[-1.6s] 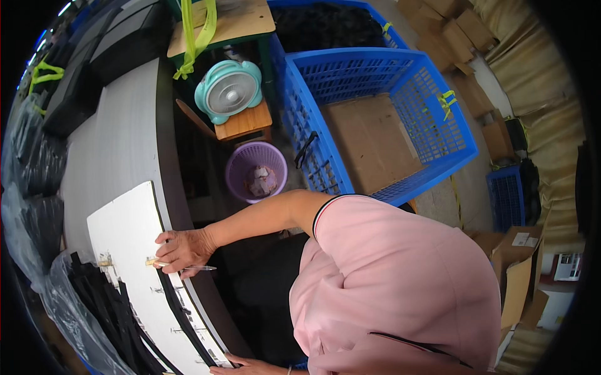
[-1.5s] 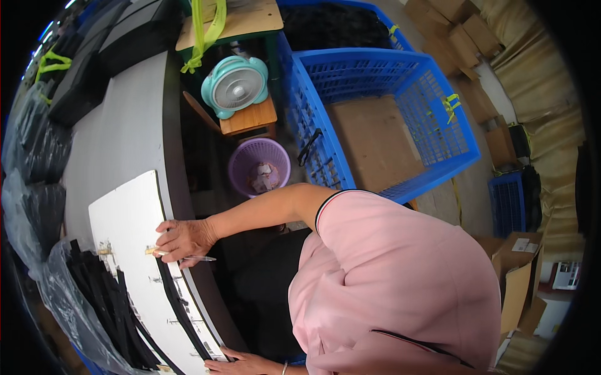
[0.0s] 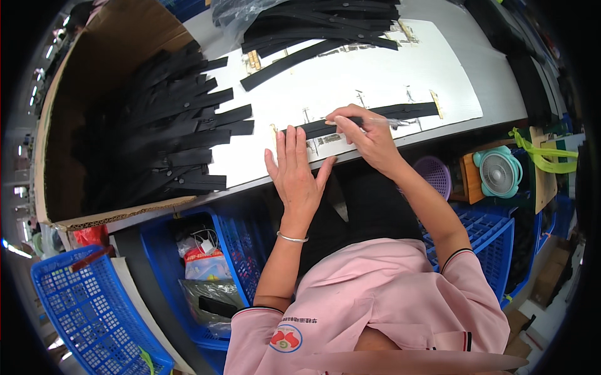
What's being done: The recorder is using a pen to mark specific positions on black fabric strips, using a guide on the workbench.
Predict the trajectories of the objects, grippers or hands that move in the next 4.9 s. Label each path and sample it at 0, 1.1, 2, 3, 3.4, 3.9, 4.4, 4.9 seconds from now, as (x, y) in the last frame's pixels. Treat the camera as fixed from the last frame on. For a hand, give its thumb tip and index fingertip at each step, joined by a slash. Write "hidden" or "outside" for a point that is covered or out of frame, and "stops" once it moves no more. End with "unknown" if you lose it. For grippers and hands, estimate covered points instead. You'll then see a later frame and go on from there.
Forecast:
clear pen with black grip: (364, 121) (341, 117) (396, 104) (388, 108) (386, 106) (436, 99) (426, 100) (429, 102)
left hand: (331, 159)/(299, 130) (332, 160)/(301, 132) (327, 161)/(298, 131) (360, 126)/(359, 122) (359, 126)/(357, 122) (362, 124)/(361, 119) (403, 116)/(404, 112) (404, 117)/(405, 112)
right hand: (338, 121)/(330, 118) (316, 122)/(318, 126) (373, 102)/(375, 112) (369, 108)/(371, 116) (371, 111)/(370, 119) (418, 94)/(414, 100) (411, 96)/(411, 104) (413, 102)/(411, 110)

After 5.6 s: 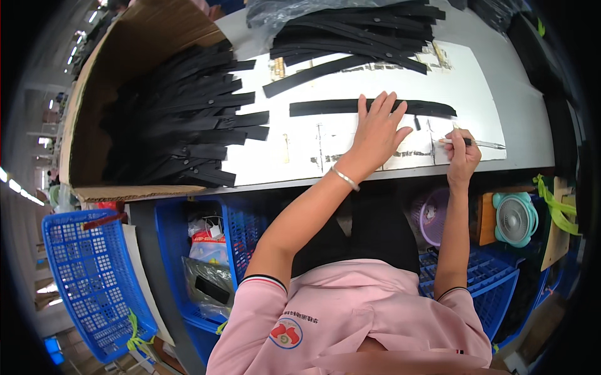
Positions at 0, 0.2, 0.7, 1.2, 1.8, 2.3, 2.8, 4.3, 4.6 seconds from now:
clear pen with black grip: (472, 142) (471, 142) (467, 138) (466, 138) (440, 163) (451, 183) (454, 189) (357, 137) (356, 140)
black zipper strip: hidden hidden (198, 122) (195, 126) (311, 150) (370, 146) stops
left hand: (406, 133)/(402, 109) (361, 125)/(363, 106) (252, 118)/(252, 115) (249, 122)/(252, 112) (391, 148)/(395, 135) (365, 166)/(363, 141) (328, 173)/(319, 144) unknown
right hand: (454, 131)/(446, 135) (454, 131)/(447, 134) (451, 128)/(445, 132) (449, 128)/(443, 132) (426, 147)/(427, 130) (439, 162)/(445, 145) (447, 165)/(451, 148) (334, 135)/(332, 134) (333, 143)/(333, 146)

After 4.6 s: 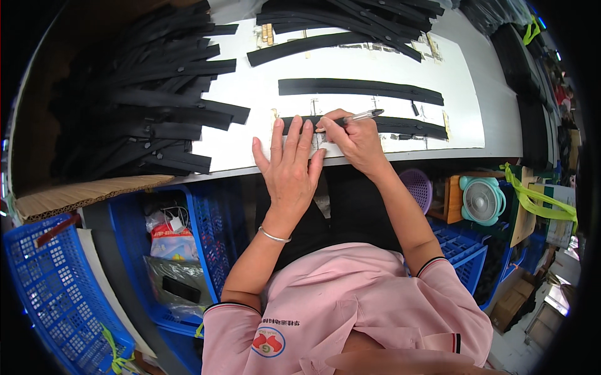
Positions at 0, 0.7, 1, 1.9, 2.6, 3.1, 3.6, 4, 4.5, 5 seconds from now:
clear pen with black grip: (350, 120) (424, 170) (423, 165) (430, 162) (436, 137) (437, 131) (378, 113) (352, 117) (348, 118) (391, 115)
left hand: (320, 153)/(309, 126) (308, 151)/(300, 124) (305, 152)/(297, 124) (376, 138)/(375, 119) (370, 135)/(371, 120) (356, 144)/(354, 119) (311, 151)/(305, 124) stops
right hand: (326, 122)/(323, 125) (427, 147)/(437, 137) (422, 144)/(435, 132) (426, 143)/(433, 132) (418, 116)/(411, 104) (413, 115)/(402, 110) (344, 110)/(338, 110) (323, 120)/(324, 126) (322, 123)/(324, 126) (361, 112)/(353, 120)

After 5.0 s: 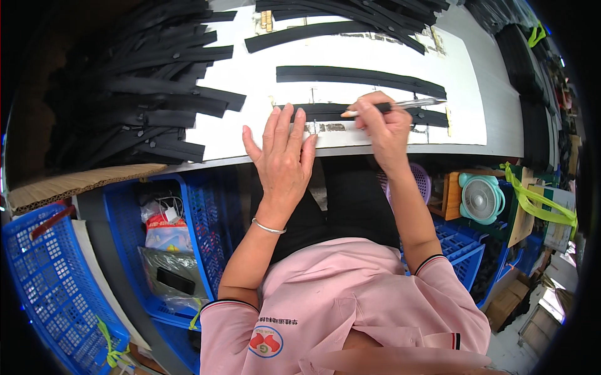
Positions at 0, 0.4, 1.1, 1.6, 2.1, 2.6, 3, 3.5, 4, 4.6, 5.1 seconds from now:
clear pen with black grip: (393, 106) (414, 101) (413, 104) (401, 105) (400, 106) (458, 109) (448, 109) (437, 108) (437, 108) (456, 117) (463, 120)
black zipper strip: (366, 77) (366, 77) (366, 77) (366, 77) (366, 77) (366, 77) (366, 77) (366, 77) (366, 77) (366, 77) (345, 36)
black zipper strip: (364, 112) (364, 112) (364, 112) (364, 112) (364, 112) (364, 112) (364, 112) (364, 112) (364, 112) (370, 115) (356, 53)
left hand: (312, 139)/(301, 115) (308, 140)/(300, 115) (366, 119)/(367, 112) (366, 119)/(367, 112) (365, 119)/(366, 112) (360, 117)/(360, 112) (392, 120)/(394, 111) (412, 119)/(414, 114) (413, 119)/(414, 113) (405, 133)/(405, 115) (390, 83)/(383, 57)
right hand: (361, 102)/(352, 110) (388, 97)/(382, 105) (388, 96)/(382, 103) (381, 98)/(380, 106) (380, 106)/(381, 115) (435, 101)/(428, 106) (431, 101)/(425, 108) (424, 102)/(421, 108) (424, 107)/(420, 114) (437, 110)/(431, 115) (447, 110)/(440, 111)

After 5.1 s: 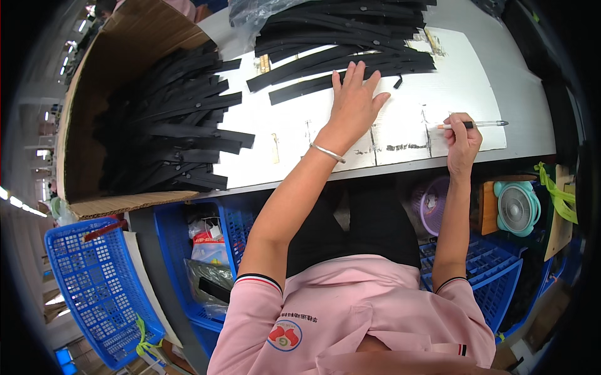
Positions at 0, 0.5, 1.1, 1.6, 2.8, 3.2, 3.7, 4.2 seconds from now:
clear pen with black grip: (472, 125) (470, 124) (471, 124) (396, 162) (437, 154) (352, 122) (348, 126) (346, 130)
black zipper strip: (178, 135) (178, 135) (213, 140) (295, 134) (364, 136) (371, 135) stops
left hand: (389, 101)/(380, 76) (231, 150)/(232, 133) (309, 131)/(308, 128) (354, 152)/(343, 126) (330, 172)/(301, 145) unknown
right hand: (454, 117)/(448, 120) (448, 115)/(442, 118) (451, 114)/(444, 113) (384, 146)/(387, 129) (421, 132)/(420, 116) (327, 124)/(330, 131) (324, 128)/(329, 134) (321, 135)/(325, 140)

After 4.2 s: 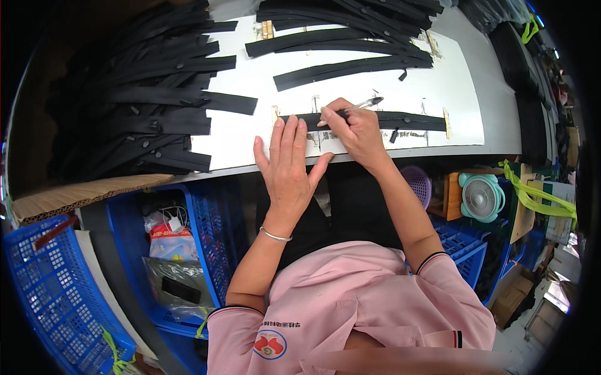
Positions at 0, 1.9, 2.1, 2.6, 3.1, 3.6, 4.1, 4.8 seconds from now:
clear pen with black grip: (350, 112) (394, 114) (398, 113) (446, 112) (434, 114) (435, 114) (447, 120) (444, 202)
black zipper strip: (355, 67) (355, 67) (355, 67) (355, 67) (355, 67) (355, 67) (354, 67) (392, 154)
right hand: (324, 113)/(324, 120) (379, 112)/(381, 121) (383, 114)/(382, 122) (431, 106)/(424, 114) (424, 106)/(419, 114) (423, 111)/(419, 118) (436, 103)/(431, 98) (406, 189)/(416, 176)

